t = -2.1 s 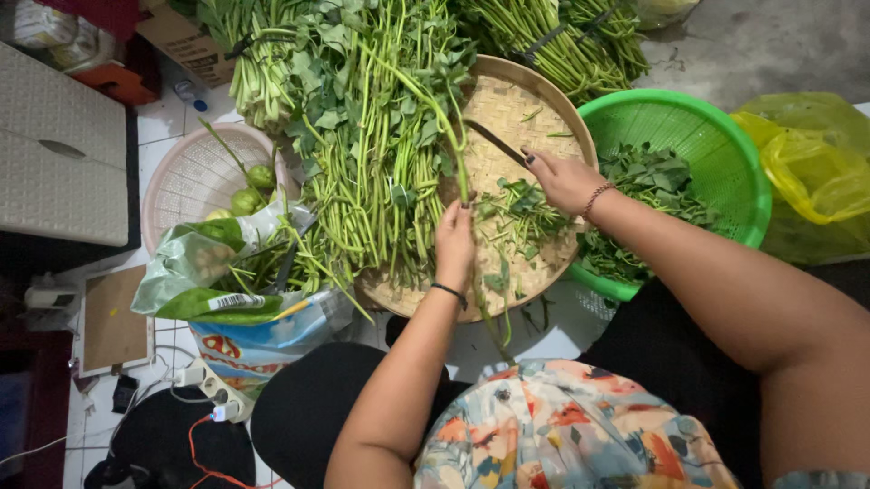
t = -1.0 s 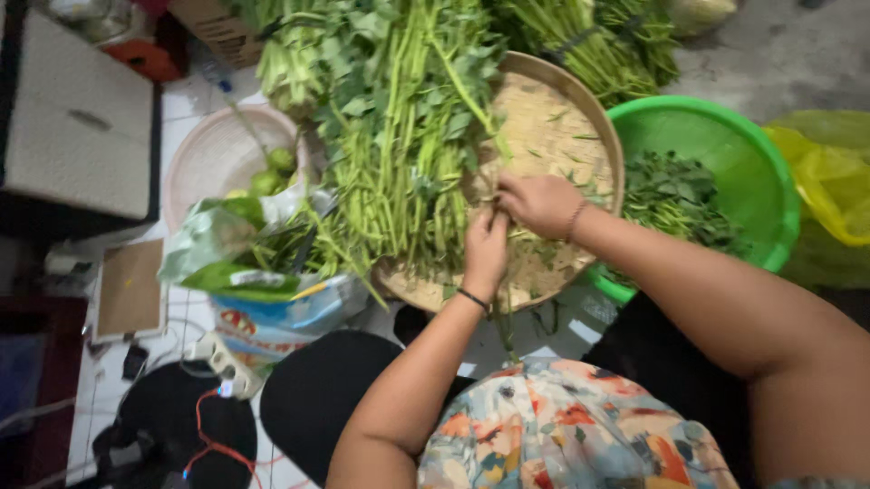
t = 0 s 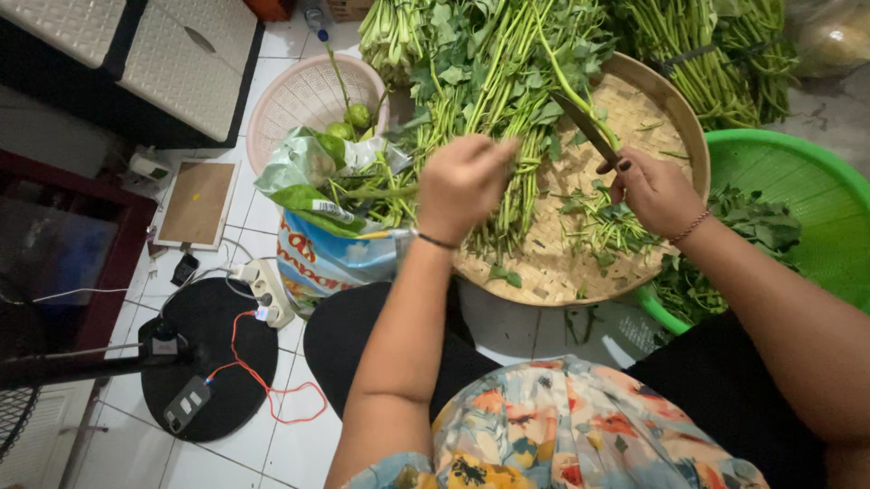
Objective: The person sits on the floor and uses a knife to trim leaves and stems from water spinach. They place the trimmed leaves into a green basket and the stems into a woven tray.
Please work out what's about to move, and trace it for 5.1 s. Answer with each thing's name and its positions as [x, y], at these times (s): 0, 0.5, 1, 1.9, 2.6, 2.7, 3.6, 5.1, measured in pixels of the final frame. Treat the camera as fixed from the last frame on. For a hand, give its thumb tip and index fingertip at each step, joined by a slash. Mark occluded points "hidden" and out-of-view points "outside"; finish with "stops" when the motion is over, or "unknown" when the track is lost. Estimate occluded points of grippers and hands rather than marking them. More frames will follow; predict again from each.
knife with wooden handle: [602, 147] [550, 237] [614, 183] [622, 225] [625, 207] [626, 208] [613, 203] [634, 185]
water spinach stalk: [576, 98] [554, 127] [400, 101] [578, 216] [604, 235] [602, 238] [608, 264] [616, 255]
left hand: [508, 155]/[519, 143] [574, 216]/[585, 187] [352, 125]/[343, 104] [592, 190]/[594, 164] [597, 194]/[594, 166] [596, 199]/[595, 182] [613, 220]/[612, 207] [611, 214]/[617, 199]
right hand: [622, 157]/[606, 172] [571, 245]/[564, 223] [624, 191]/[595, 161] [639, 197]/[596, 228] [636, 192]/[609, 195] [636, 193]/[615, 207] [628, 201]/[617, 217] [644, 206]/[645, 173]

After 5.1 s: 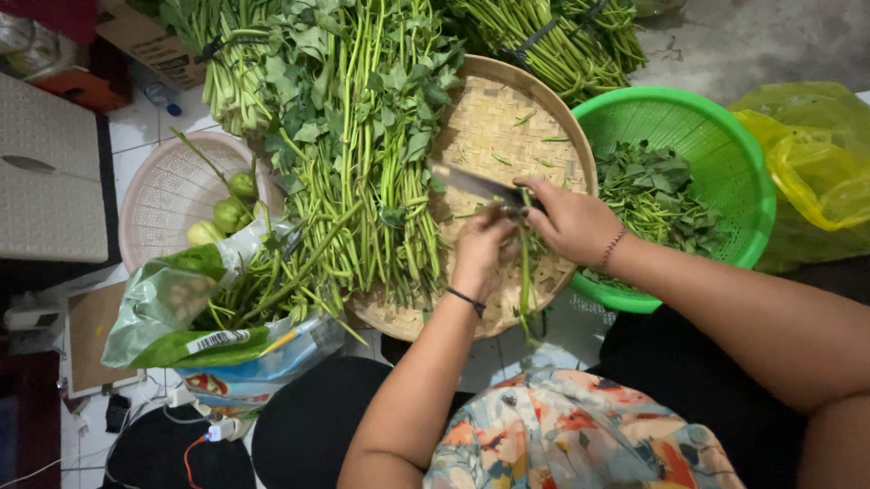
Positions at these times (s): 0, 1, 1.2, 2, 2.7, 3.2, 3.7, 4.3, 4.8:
knife with wooden handle: [514, 197] [510, 202] [513, 193] [509, 205] [506, 215] [507, 202] [508, 214] [509, 207] [511, 217]
left hand: [509, 223]/[510, 205] [516, 231]/[519, 218] [515, 234]/[515, 207] [514, 216]/[516, 207] [478, 202]/[475, 181] [501, 217]/[501, 199] [482, 212]/[478, 191] [502, 218]/[503, 203] [479, 206]/[481, 185]
right hand: [529, 215]/[520, 181] [527, 219]/[517, 175] [531, 209]/[520, 174] [527, 222]/[510, 179] [527, 231]/[507, 189] [527, 222]/[506, 178] [532, 230]/[511, 189] [532, 225]/[509, 184] [532, 233]/[513, 187]

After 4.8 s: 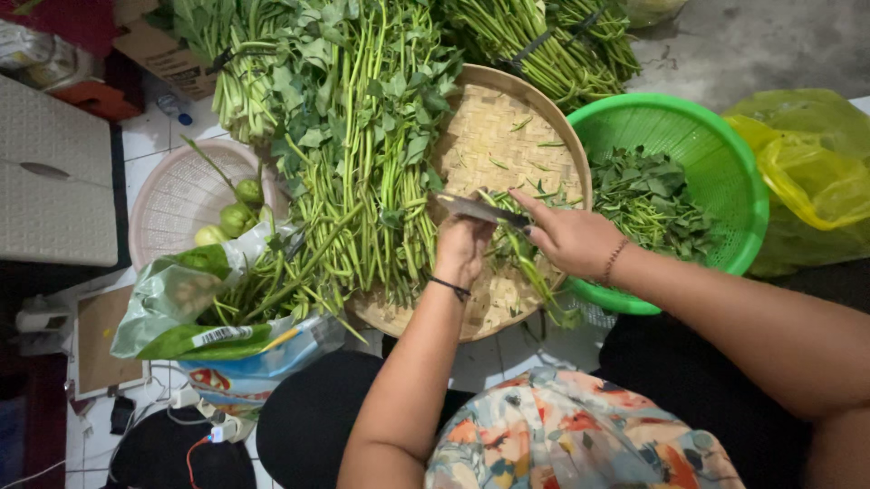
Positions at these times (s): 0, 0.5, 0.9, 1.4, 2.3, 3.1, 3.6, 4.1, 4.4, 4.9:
knife with wooden handle: [514, 220] [515, 215] [511, 211] [520, 198] [508, 211] [536, 232] [531, 195] [514, 219] [515, 219] [515, 203]
water spinach stalk: [531, 272] [529, 271] [530, 276] [529, 274] [519, 273] [523, 262] [533, 260] [524, 250] [527, 262] [531, 266]
left hand: [483, 209]/[484, 190] [499, 220]/[489, 185] [504, 222]/[505, 208] [526, 239]/[521, 204] [504, 219]/[504, 196] [501, 215]/[497, 190] [522, 227]/[522, 210] [491, 219]/[489, 192] [499, 221]/[492, 185] [515, 227]/[520, 209]
right hand: [534, 236]/[516, 190] [534, 232]/[514, 189] [532, 227]/[513, 186] [536, 214]/[520, 176] [532, 230]/[507, 192] [537, 211]/[529, 232] [538, 197]/[536, 207] [528, 235]/[512, 194] [528, 236]/[513, 193] [534, 220]/[518, 177]

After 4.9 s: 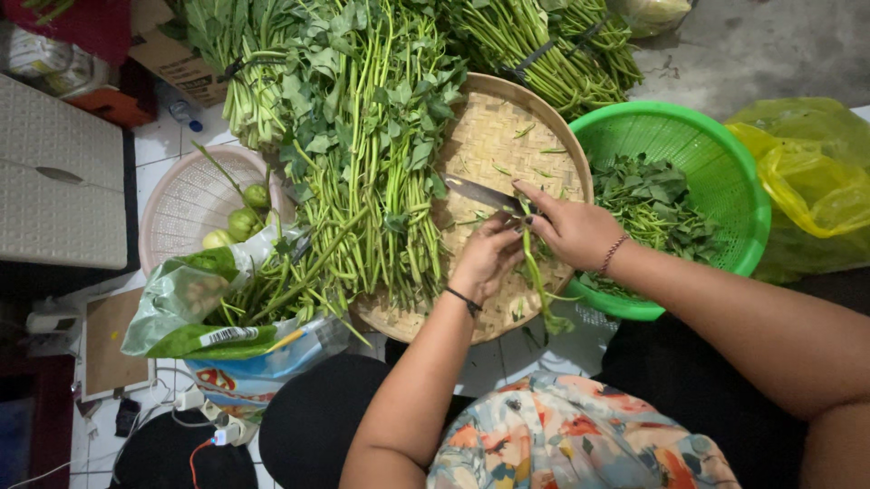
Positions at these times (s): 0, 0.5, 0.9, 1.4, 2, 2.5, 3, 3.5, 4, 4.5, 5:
knife with wooden handle: [517, 206] [516, 225] [516, 209] [518, 198] [518, 218] [516, 219] [521, 212] [543, 220] [538, 201] [520, 222] [516, 207]
water spinach stalk: [533, 269] [533, 257] [539, 262] [534, 266] [535, 254] [527, 247] [523, 242] [525, 233] [523, 236] [522, 249] [536, 256]
left hand: [517, 231]/[522, 214] [489, 216]/[491, 198] [513, 224]/[516, 209] [523, 243]/[516, 208] [508, 223]/[505, 199] [490, 219]/[492, 202] [497, 218]/[495, 197] [516, 219]/[510, 196] [506, 219]/[497, 192] [498, 220]/[489, 192] [522, 223]/[521, 206]
right hand: [535, 223]/[519, 181] [535, 242]/[520, 197] [537, 227]/[521, 185] [534, 218]/[518, 183] [537, 235]/[519, 194] [535, 233]/[516, 197] [539, 227]/[521, 193] [546, 202]/[532, 215] [543, 201]/[546, 211] [527, 234]/[515, 193] [531, 222]/[517, 186]

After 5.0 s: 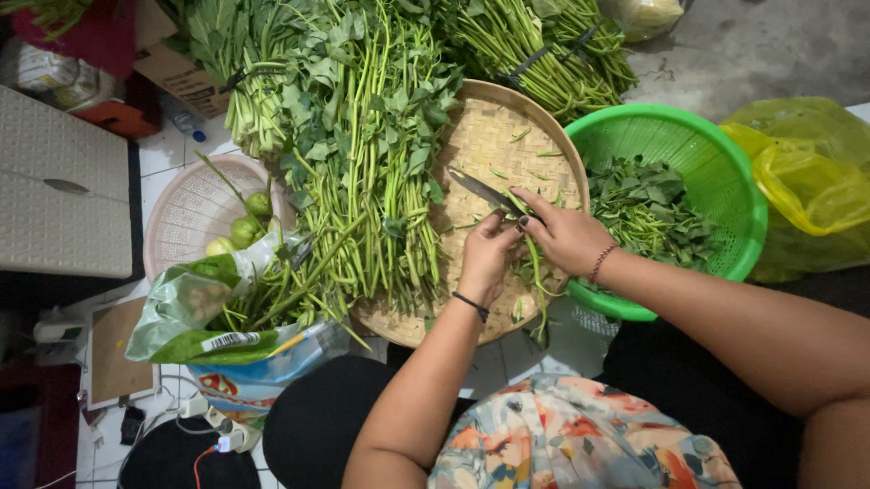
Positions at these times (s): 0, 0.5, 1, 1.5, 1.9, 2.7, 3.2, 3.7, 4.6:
knife with wooden handle: [514, 209] [524, 210] [520, 228] [518, 212] [523, 225] [511, 214] [506, 226] [512, 223] [517, 227]
water spinach stalk: [534, 258] [530, 259] [518, 245] [526, 249] [516, 248] [522, 254] [512, 246] [521, 248] [522, 246]
left hand: [520, 225]/[520, 208] [520, 233]/[516, 206] [494, 219]/[490, 195] [513, 233]/[514, 212] [488, 218]/[484, 201] [510, 233]/[512, 219] [491, 223]/[490, 201] [504, 223]/[506, 210] [503, 230]/[499, 198]
right hand: [528, 223]/[514, 188] [537, 220]/[527, 189] [533, 244]/[520, 203] [534, 230]/[518, 191] [534, 238]/[520, 199] [532, 232]/[510, 201] [526, 245]/[506, 206] [527, 238]/[509, 198] [531, 240]/[514, 198]

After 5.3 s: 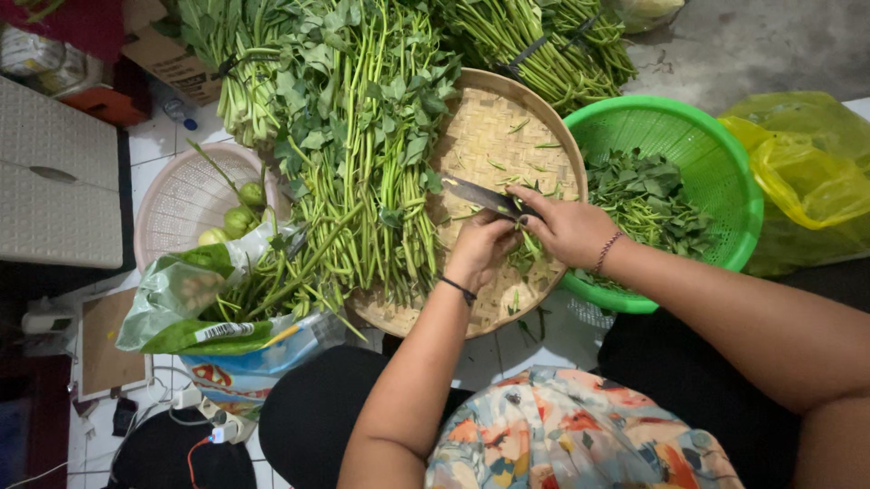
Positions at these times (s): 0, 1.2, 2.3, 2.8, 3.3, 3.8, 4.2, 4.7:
knife with wooden handle: [515, 209] [519, 204] [524, 199] [512, 179] [519, 179] [515, 179] [490, 155] [445, 211]
water spinach stalk: hidden hidden hidden [346, 152] [339, 122] [269, 84] [299, 108] [443, 139]
left hand: [512, 220]/[515, 208] [525, 230]/[524, 221] [507, 228]/[510, 213] [346, 209]/[341, 202] [346, 171]/[344, 170] [233, 158]/[233, 140] [260, 198]/[258, 177] [422, 214]/[429, 214]
right hand: [525, 223]/[508, 184] [531, 219]/[518, 183] [536, 207]/[523, 180] [526, 192]/[517, 161] [532, 191]/[521, 158] [523, 188]/[511, 153] [513, 170]/[477, 159] [458, 221]/[437, 170]

